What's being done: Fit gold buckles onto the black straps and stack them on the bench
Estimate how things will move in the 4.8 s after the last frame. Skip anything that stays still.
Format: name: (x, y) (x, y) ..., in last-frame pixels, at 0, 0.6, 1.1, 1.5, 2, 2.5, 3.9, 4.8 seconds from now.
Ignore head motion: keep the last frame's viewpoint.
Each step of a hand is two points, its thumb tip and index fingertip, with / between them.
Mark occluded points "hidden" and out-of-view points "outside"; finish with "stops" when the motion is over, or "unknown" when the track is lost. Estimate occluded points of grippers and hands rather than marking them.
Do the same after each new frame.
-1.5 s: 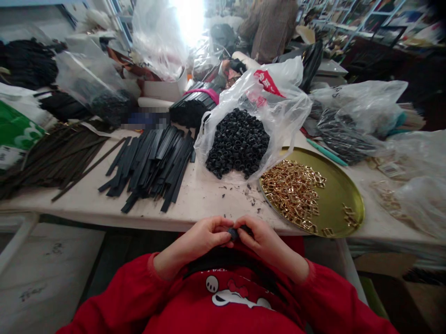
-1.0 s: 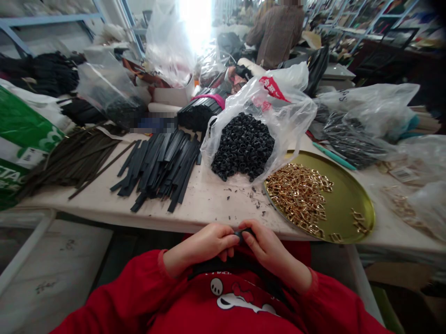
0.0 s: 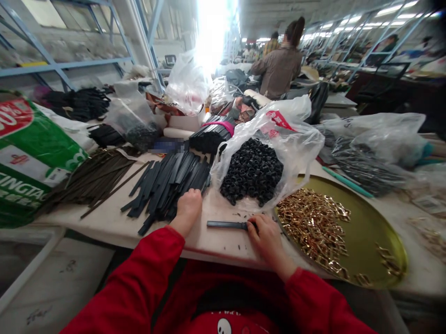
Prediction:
black strap: hidden (200, 219) (213, 244) (216, 253) (232, 276) (231, 284) (247, 240) (242, 238)
gold buckle: hidden hidden hidden hidden hidden hidden (261, 234) (254, 246)
small black loop: hidden hidden hidden (243, 205) (257, 227) (255, 245) hidden hidden
left hand: (198, 199)/(198, 198) (204, 209)/(210, 204) (218, 235)/(225, 227) (227, 231)/(233, 232) (244, 254)/(251, 257) (254, 255)/(254, 265) (262, 236)/(260, 240) (252, 245)/(254, 245)
right hand: (250, 223)/(249, 224) (255, 207)/(250, 203) (240, 200)/(239, 199) (242, 206)/(246, 207) (260, 228)/(257, 224) (257, 243)/(256, 239) (260, 234)/(264, 232) (259, 251)/(256, 225)

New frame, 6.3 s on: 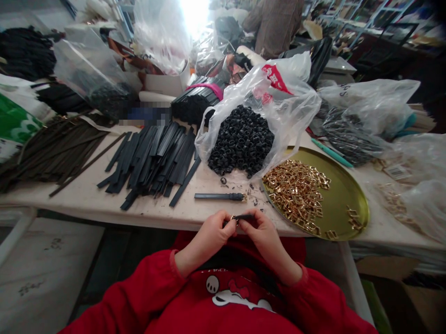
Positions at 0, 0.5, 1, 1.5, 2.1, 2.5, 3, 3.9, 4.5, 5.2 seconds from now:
black strap: (236, 220) (232, 216) (224, 211) (204, 189) (212, 199) (228, 207) (231, 215) (236, 235) (235, 232) (207, 200)
gold buckle: (236, 221) (235, 219) (230, 211) (230, 211) (231, 210) (231, 209) (237, 215) hidden hidden hidden
small black loop: (224, 180) (224, 180) (224, 180) (222, 181) (228, 193) hidden hidden hidden hidden hidden
left hand: (237, 221)/(234, 229) (236, 219)/(233, 226) (230, 216)/(228, 223) (213, 195)/(216, 196) (223, 199)/(224, 207) (230, 211)/(233, 201) (234, 215)/(227, 212) (240, 242)/(241, 234) (237, 237)/(234, 248) (191, 174)/(188, 175)
right hand: (239, 221)/(242, 220) (239, 220)/(244, 220) (234, 212)/(237, 212) (224, 182)/(224, 186) (228, 190)/(226, 190) (235, 204)/(237, 208) (238, 216)/(234, 216) (241, 234)/(239, 234) (241, 231)/(238, 230) (227, 195)/(227, 188)

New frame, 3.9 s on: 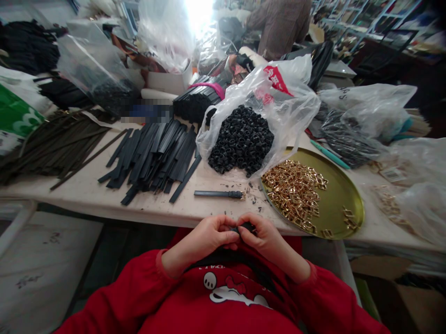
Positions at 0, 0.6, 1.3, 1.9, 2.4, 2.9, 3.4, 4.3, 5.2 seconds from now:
black strap: (235, 229) (234, 227) (207, 196) (212, 197) stops
black strap: (185, 179) (185, 179) (190, 173) (202, 214) (208, 229) (232, 209) (232, 221) (236, 216) (234, 204)
small black loop: hidden hidden hidden hidden (238, 179) (244, 195) (243, 211) hidden hidden
left hand: (238, 237)/(239, 230) (235, 232)/(232, 244) (191, 171)/(189, 173) (212, 190)/(205, 194) (219, 203)/(218, 202) (233, 212)/(232, 220) (233, 222)/(228, 234) (238, 216)/(236, 209) (236, 209)/(238, 210)
right hand: (239, 230)/(237, 230) (239, 227)/(236, 227) (227, 192)/(226, 186) (227, 170)/(226, 169) (237, 181)/(237, 181) (247, 193)/(246, 194) (246, 212)/(244, 207) (246, 232)/(244, 231) (268, 179)/(268, 183)

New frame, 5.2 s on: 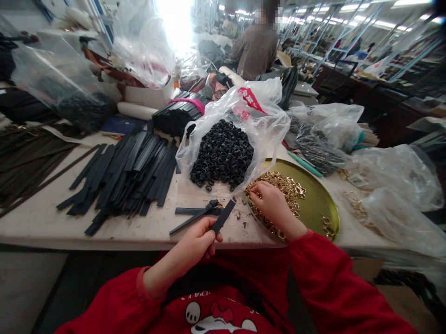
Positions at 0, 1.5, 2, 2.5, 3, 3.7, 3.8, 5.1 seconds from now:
black strap: (217, 225) (209, 246) (214, 241) (213, 245) (216, 233) (201, 213) (206, 210) (211, 239)
gold buckle: (248, 192) (227, 227) (211, 239) (210, 241) (214, 233) hidden hidden hidden
small black loop: hidden hidden hidden hidden hidden (225, 188) (221, 199) (220, 238)
left hand: (218, 232)/(222, 232) (208, 249)/(207, 260) (214, 245)/(211, 254) (215, 249)/(210, 254) (219, 239)/(208, 245) (209, 213)/(208, 219) (210, 213)/(209, 219) (215, 244)/(217, 242)
right hand: (251, 194)/(252, 198) (229, 230)/(225, 221) (214, 243)/(216, 243) (218, 243)/(218, 247) (220, 235)/(221, 240) (225, 191)/(226, 195) (222, 197)/(224, 202) (222, 233)/(231, 238)

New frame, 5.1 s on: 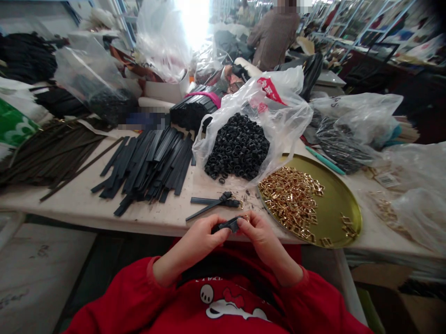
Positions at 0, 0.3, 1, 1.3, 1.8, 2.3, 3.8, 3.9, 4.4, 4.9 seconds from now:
black strap: (226, 225) (229, 231) (231, 254) (232, 249) (215, 209) (206, 201) stops
black strap: hidden hidden hidden hidden hidden hidden (209, 194) (212, 194) (222, 216) (224, 223)
small black loop: hidden hidden hidden hidden hidden hidden (222, 177) (225, 179) (240, 200) (236, 215)
left hand: (229, 231)/(231, 230) (232, 238)/(242, 228) (234, 263)/(244, 250) (231, 252)/(230, 263) (210, 198)/(209, 196) (178, 183)/(176, 181) (206, 198)/(211, 202) (208, 198)/(213, 204) (218, 219)/(219, 230) (223, 225)/(221, 234)
right hand: (236, 221)/(244, 226) (236, 227)/(235, 225) (234, 247)/(233, 251) (237, 243)/(234, 244) (225, 211)/(225, 197) (221, 199)/(220, 186) (220, 175)/(220, 179) (224, 177)/(226, 183) (242, 198)/(239, 196) (236, 216)/(235, 213)

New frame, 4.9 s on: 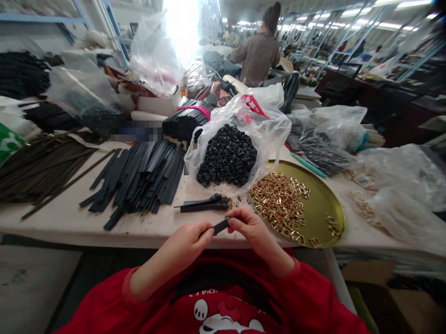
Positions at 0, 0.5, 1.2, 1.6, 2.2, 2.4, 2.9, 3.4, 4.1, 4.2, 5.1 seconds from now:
black strap: (216, 229) (221, 214) (219, 221) (220, 228) (221, 229) (222, 232) (211, 210) (210, 205) (208, 204) (212, 202) (217, 231)
gold buckle: hidden hidden (231, 207) (222, 226) (217, 229) (216, 233) hidden hidden hidden hidden hidden
small black loop: hidden hidden hidden hidden hidden hidden hidden hidden (226, 186) (222, 197) (223, 232)
left hand: (215, 231)/(214, 240) (218, 217)/(220, 223) (219, 224)/(223, 228) (219, 233)/(224, 233) (220, 232)/(217, 238) (220, 236)/(215, 245) (213, 213)/(215, 217) (212, 207)/(212, 212) (210, 205)/(212, 210) (214, 205)/(216, 210) (218, 232)/(215, 222)
right hand: (227, 221)/(227, 219) (259, 196)/(260, 196) (236, 209)/(235, 202) (226, 223)/(226, 221) (224, 227)/(225, 232) (221, 234)/(226, 235) (232, 184)/(231, 185) (235, 178)/(234, 180) (224, 188)/(227, 192) (225, 193)/(227, 199) (227, 224)/(222, 227)

